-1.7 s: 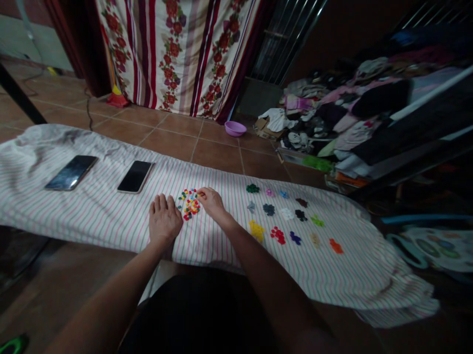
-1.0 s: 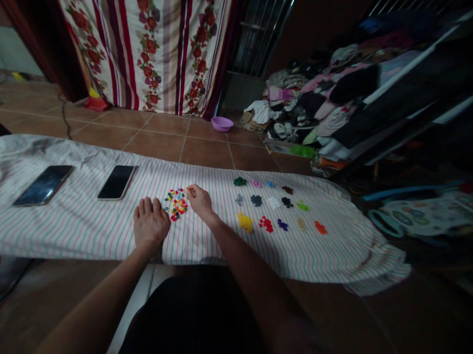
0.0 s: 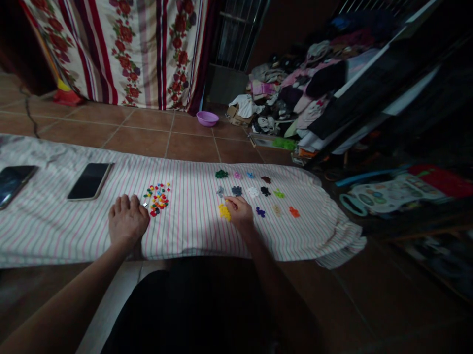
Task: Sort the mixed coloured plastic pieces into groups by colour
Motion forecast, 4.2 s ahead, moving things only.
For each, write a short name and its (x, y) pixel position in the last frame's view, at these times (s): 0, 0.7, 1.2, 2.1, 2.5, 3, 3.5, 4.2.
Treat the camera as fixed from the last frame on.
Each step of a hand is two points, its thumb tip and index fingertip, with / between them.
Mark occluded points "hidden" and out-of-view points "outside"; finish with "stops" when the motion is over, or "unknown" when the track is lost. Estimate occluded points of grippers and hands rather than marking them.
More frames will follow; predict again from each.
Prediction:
small yellow plastic piece: (169, 184) (169, 184) (169, 184) (168, 182) (173, 181) (218, 189) (227, 207) (222, 206)
right hand: (228, 202)/(224, 199) (228, 203)/(224, 204) (227, 201)/(221, 200) (173, 183)/(165, 185) (177, 185)/(171, 184) (220, 193)/(217, 191) (231, 209)/(225, 206) (227, 210)/(221, 206)

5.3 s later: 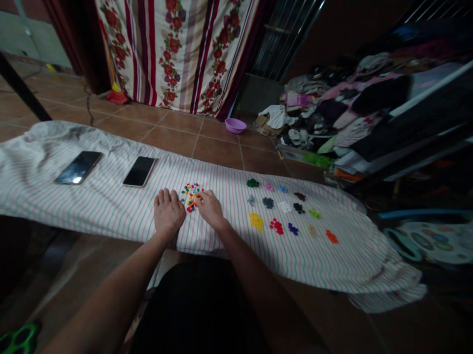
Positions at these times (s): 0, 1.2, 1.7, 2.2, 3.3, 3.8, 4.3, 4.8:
small yellow plastic piece: (196, 199) (210, 204) (236, 219) (265, 232) (259, 229) (258, 230) hidden hidden
right hand: (197, 198)/(194, 196) (210, 206)/(209, 203) (239, 226)/(233, 220) (269, 236)/(264, 230) (260, 234)/(259, 232) (260, 234)/(258, 233) (261, 234)/(258, 232) (209, 212)/(202, 211)

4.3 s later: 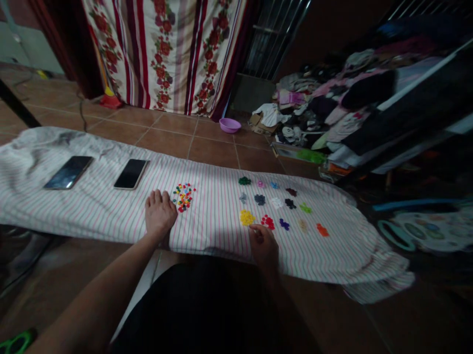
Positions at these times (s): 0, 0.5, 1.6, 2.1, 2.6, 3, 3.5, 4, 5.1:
small yellow plastic piece: hidden hidden (189, 199) (185, 199) (190, 200) (195, 203) (219, 221) (249, 224) (244, 210)
right hand: (251, 230)/(249, 228) (200, 211)/(193, 210) (193, 203)/(187, 197) (188, 204)/(185, 198) (191, 199)/(191, 201) (196, 201)/(198, 204) (220, 224)/(218, 221) (251, 229)/(249, 226) (249, 212)/(243, 211)

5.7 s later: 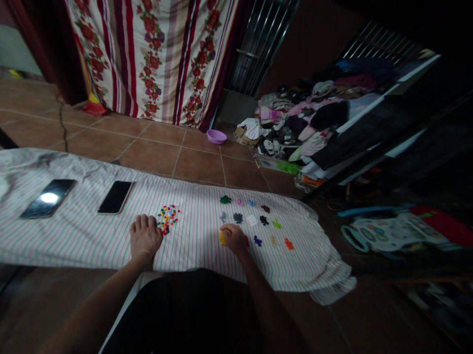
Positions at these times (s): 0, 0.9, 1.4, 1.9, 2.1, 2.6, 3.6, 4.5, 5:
small yellow plastic piece: hidden hidden hidden hidden hidden (165, 208) (205, 235) (224, 230) hidden
right hand: (227, 232)/(221, 232) (222, 233)/(219, 229) (201, 227)/(196, 225) (172, 211)/(168, 210) (167, 209)/(165, 209) (166, 208)/(163, 210) (207, 236)/(202, 234) (229, 232)/(223, 229) (219, 234)/(220, 230)

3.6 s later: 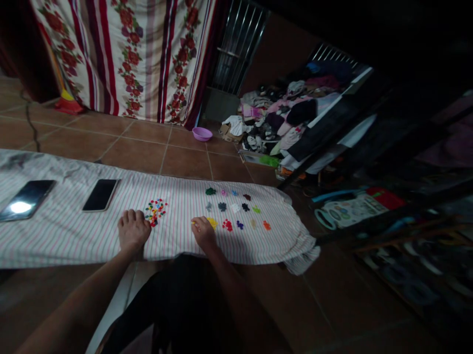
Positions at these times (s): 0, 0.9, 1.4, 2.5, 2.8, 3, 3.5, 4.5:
small yellow plastic piece: (193, 222) (210, 218) hidden hidden hidden hidden hidden hidden
right hand: (195, 224)/(190, 222) (214, 219)/(209, 217) (206, 221)/(207, 217) (207, 221)/(203, 219) (208, 222)/(203, 222) (206, 221)/(202, 221) (205, 221)/(202, 219) (207, 222)/(206, 216)

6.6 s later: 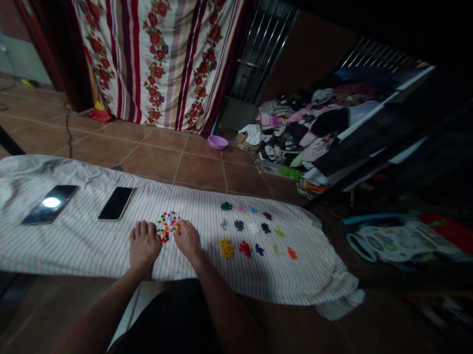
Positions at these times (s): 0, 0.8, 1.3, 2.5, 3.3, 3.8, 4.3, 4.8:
small yellow plastic piece: (176, 225) (222, 241) hidden hidden hidden hidden hidden hidden
small yellow plastic piece: hidden hidden hidden hidden (165, 224) (168, 221) (189, 230) (224, 241)
right hand: (178, 228)/(175, 226) (225, 243)/(221, 239) (226, 246)/(222, 241) (178, 237)/(171, 232) (166, 224)/(161, 223) (169, 222)/(164, 222) (191, 234)/(186, 232) (224, 240)/(220, 237)

